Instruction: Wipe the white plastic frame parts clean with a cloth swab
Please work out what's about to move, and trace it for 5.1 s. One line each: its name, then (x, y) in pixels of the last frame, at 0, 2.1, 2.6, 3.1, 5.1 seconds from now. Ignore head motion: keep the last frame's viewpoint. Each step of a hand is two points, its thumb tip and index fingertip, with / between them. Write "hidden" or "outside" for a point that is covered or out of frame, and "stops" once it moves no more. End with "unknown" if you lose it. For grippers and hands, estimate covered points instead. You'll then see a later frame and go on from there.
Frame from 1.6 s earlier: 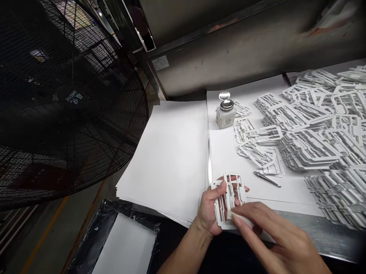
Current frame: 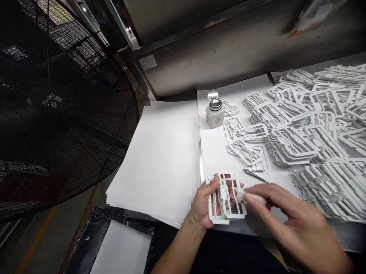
stack of white plastic frames: (216, 202) (234, 190) (234, 201) (224, 207) (223, 201)
white cloth swab: (247, 197) outside (313, 245) (283, 191) (260, 188)
white plastic frame: hidden hidden (269, 202) (250, 207) (224, 197)
left hand: (218, 175)/(232, 179) (238, 171)/(236, 172) (252, 184)/(248, 180) (244, 193)/(236, 189) (205, 169)/(228, 176)
right hand: (256, 203)/(249, 197) outside (274, 220)/(284, 235) (279, 193)/(271, 185) (263, 195)/(258, 183)

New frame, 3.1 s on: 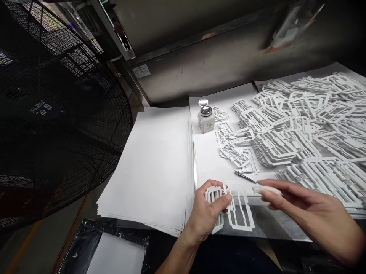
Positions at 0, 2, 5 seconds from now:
stack of white plastic frames: (215, 209) (214, 203) (219, 188)
white cloth swab: (266, 190) (246, 188) hidden
white plastic frame: (238, 207) (215, 199) hidden
left hand: (233, 194)/(226, 191) (197, 173)/(218, 179) (228, 177)/(219, 174)
right hand: (262, 191)/(257, 185) (249, 194)/(245, 184) unknown

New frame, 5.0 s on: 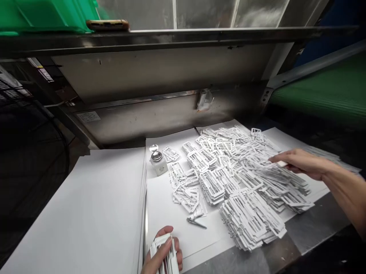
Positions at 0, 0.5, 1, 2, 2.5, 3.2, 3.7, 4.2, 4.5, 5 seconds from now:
stack of white plastic frames: (166, 257) (167, 267) outside outside outside outside outside outside stops
white cloth swab: hidden hidden (201, 247) hidden hidden hidden (223, 259) (213, 262) hidden hidden
white plastic frame: hidden (188, 256) outside outside outside outside outside outside outside outside
left hand: (173, 238)/(169, 231) (178, 255)/(186, 238) (155, 273)/(174, 253) outside outside outside (179, 266)/outside (181, 271)/outside (183, 273)/outside (182, 273)/outside

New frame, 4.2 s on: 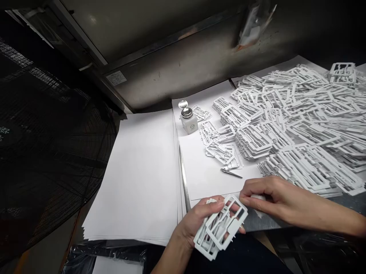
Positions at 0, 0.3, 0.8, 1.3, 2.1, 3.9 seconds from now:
stack of white plastic frames: (206, 234) (206, 235) (206, 234) (205, 230) (203, 219) (206, 227)
white cloth swab: (257, 198) hidden hidden hidden (239, 214) (238, 185)
white plastic frame: (227, 222) (227, 223) (224, 221) (221, 215) (215, 201) (214, 214)
left hand: (222, 199)/(237, 209) (225, 201)/(237, 210) (224, 201)/(234, 207) (214, 194)/(228, 201) (207, 187)/(216, 186) (204, 197)/(223, 191)

